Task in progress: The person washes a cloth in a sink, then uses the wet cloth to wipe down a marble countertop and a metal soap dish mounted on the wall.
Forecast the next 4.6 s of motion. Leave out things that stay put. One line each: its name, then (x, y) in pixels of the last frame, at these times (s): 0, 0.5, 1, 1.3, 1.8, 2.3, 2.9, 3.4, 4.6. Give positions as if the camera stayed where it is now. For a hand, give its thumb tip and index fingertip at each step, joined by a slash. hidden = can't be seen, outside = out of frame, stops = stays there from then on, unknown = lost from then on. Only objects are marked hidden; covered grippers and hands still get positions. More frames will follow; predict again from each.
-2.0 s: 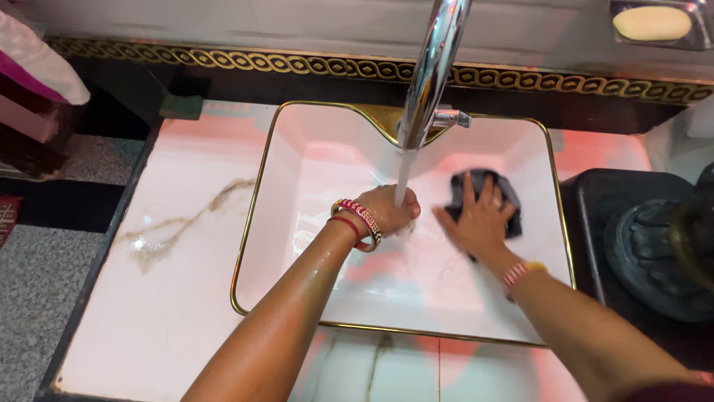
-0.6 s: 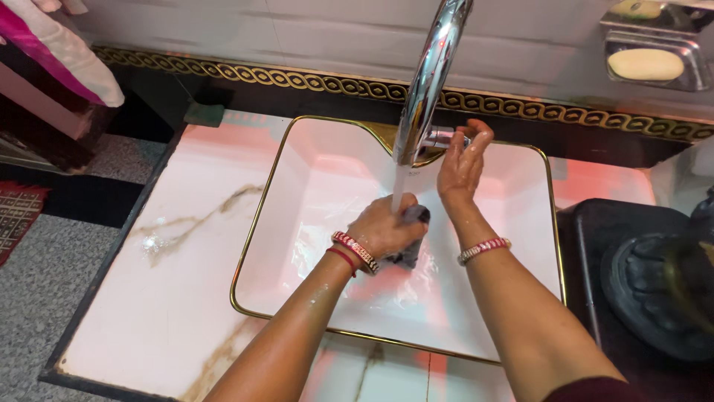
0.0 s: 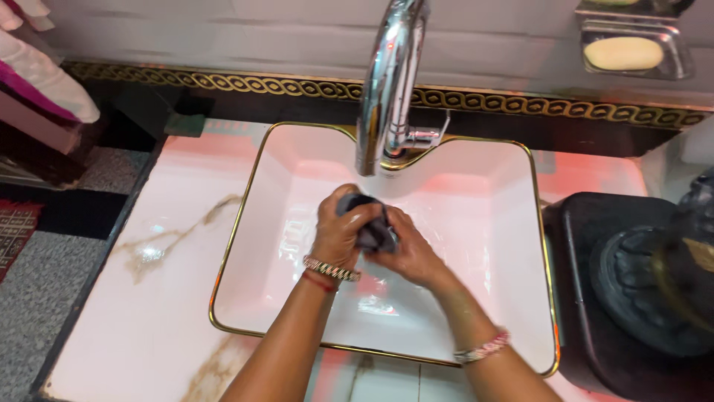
black and grey cloth: (369, 223) (386, 268) (458, 268) (471, 289) (464, 319) (391, 274) (385, 389) outside outside
left hand: (375, 207)/(362, 205) (395, 229)/(401, 225) (472, 279)/(471, 272) (474, 330)/(474, 326) (470, 370)/(463, 365) (369, 239)/(373, 234) (366, 381)/(337, 371) outside outside
right hand: (377, 256)/(384, 208) (379, 295)/(377, 263) (456, 247)/(440, 242) (417, 261)/(404, 259) (383, 289)/(373, 297) (416, 263)/(403, 249) (464, 378)/(474, 367) outside (597, 361)/(633, 356)

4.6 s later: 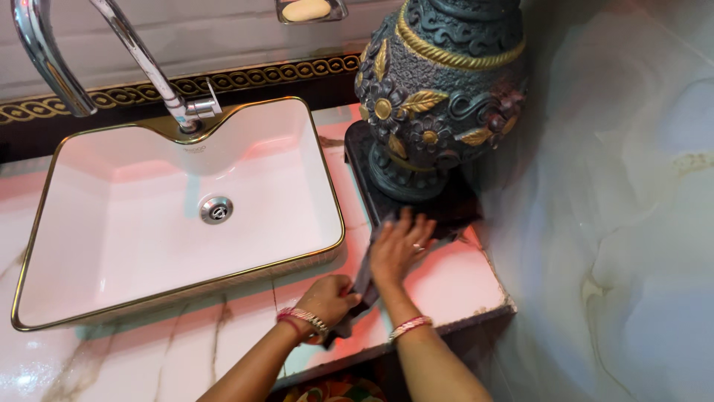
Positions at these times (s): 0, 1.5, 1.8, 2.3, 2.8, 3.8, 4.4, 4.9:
black and grey cloth: (374, 274) (394, 307) (289, 327) (231, 347) (422, 313) (450, 277) (231, 327) (81, 362)
left hand: (359, 298)/(338, 302) (341, 357)/(327, 339) (235, 380)/(216, 358) outside/(158, 386) (355, 355)/(352, 346) (432, 343)/(441, 324) outside/(217, 382) outside
right hand: (388, 223)/(407, 209) (398, 269)/(428, 255) (283, 299)/(311, 273) (219, 325)/(248, 291) (432, 274)/(466, 260) (428, 261)/(452, 247) (200, 315)/(229, 289) (27, 367)/(74, 333)

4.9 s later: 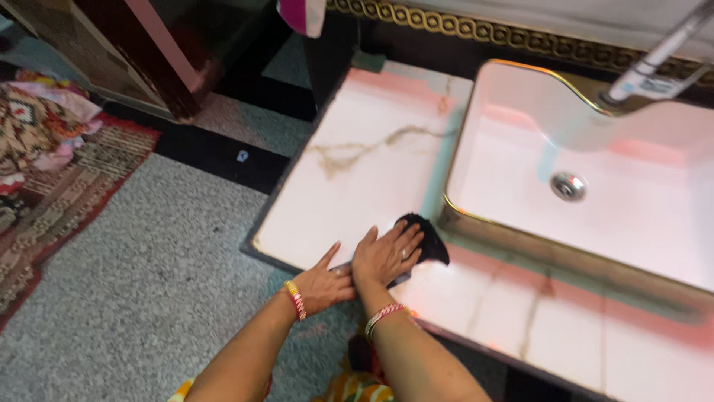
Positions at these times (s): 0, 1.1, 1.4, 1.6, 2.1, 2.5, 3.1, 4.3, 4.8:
black and grey cloth: (402, 248) (326, 231) (329, 227) (331, 218) (362, 170) (377, 141) (395, 102) (402, 75) (377, 61)
green scouring pad: (369, 61) (369, 61) (369, 61) (369, 61) (369, 61) (369, 61) (369, 61) (372, 57) (361, 15)
left hand: (339, 289)/(354, 286) (254, 229)/(305, 209) (253, 250)/(290, 227) (248, 246)/(295, 227) (298, 199)/(331, 170) (314, 161)/(347, 140) (348, 122)/(376, 99) (364, 68)/(362, 61) (354, 19)/(356, 19)
right hand: (374, 228)/(406, 222) (353, 210)/(389, 231) (369, 211)/(403, 233) (371, 200)/(405, 224) (395, 155)/(426, 179) (410, 134)/(436, 158) (421, 95)/(450, 106) (393, 63)/(435, 60) (361, 55)/(381, 47)

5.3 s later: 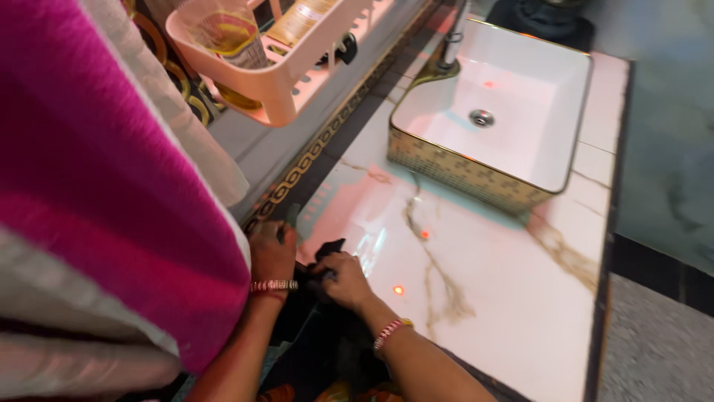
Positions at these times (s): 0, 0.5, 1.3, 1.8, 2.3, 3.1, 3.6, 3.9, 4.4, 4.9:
black and grey cloth: (320, 266) (446, 341) outside outside outside hidden hidden hidden hidden hidden
green scouring pad: (290, 219) (304, 247) (304, 247) hidden hidden hidden hidden hidden hidden hidden
left hand: (288, 224)/(283, 225) (361, 279)/(352, 257) outside/(584, 398) outside outside unknown
right hand: (328, 279)/(317, 270) (452, 351)/(444, 342) outside outside outside unknown

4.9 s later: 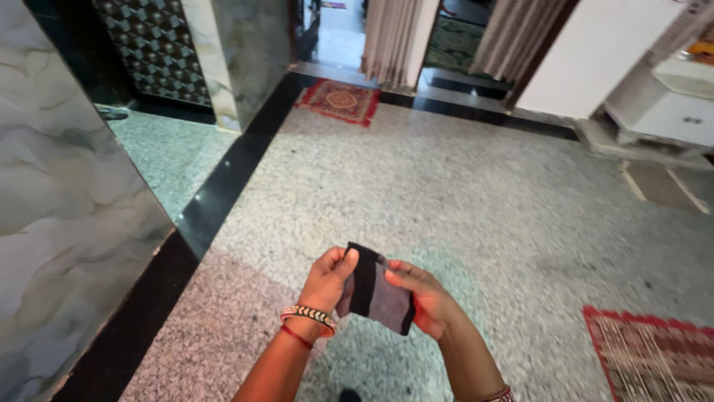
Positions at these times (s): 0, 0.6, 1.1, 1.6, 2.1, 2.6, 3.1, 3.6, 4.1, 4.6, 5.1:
black and grey cloth: (377, 289) (313, 185) (252, 136) (236, 101) (197, 80) (163, 61) (143, 53) (111, 29) (78, 38) outside outside
left hand: (352, 251)/(352, 267) (295, 175)/(293, 175) (251, 138)/(255, 141) (241, 111)/(242, 115) (220, 80)/(220, 84) (175, 74)/(174, 77) (153, 65)/(153, 68) (130, 42)/(129, 45) (71, 30)/(67, 30) outside outside
right hand: (389, 270)/(381, 263) (323, 169)/(319, 171) (208, 121)/(206, 117) (167, 72)/(169, 69) (174, 32)/(167, 33) outside outside outside outside outside outside

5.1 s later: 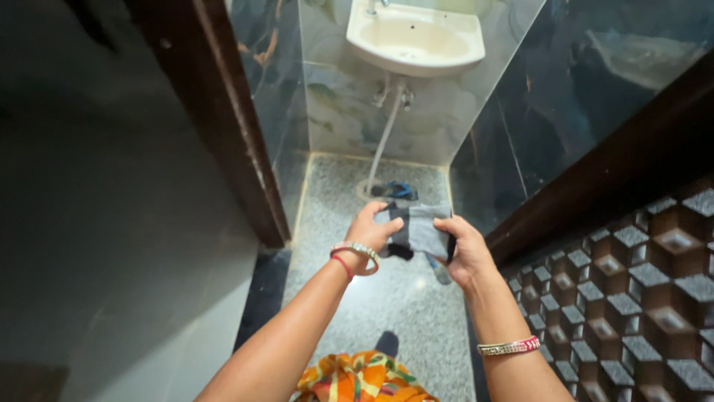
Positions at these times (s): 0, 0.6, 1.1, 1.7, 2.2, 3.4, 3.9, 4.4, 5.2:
black and grey cloth: (416, 230) (466, 121) (450, 75) (431, 52) (419, 37) (402, 16) stops
left hand: (401, 221)/(394, 207) (450, 111)/(438, 134) (440, 76)/(430, 90) (421, 57)/(417, 63) (411, 45)/(406, 51) (393, 46)/(392, 40) (396, 30)/(395, 20) (405, 117)/(397, 118) (335, 128)/(331, 126)
right hand: (437, 219)/(433, 215) (486, 109)/(478, 117) (471, 70)/(466, 76) (452, 53)/(448, 59) (435, 34)/(432, 42) (419, 29)/(418, 32) outside outside outside

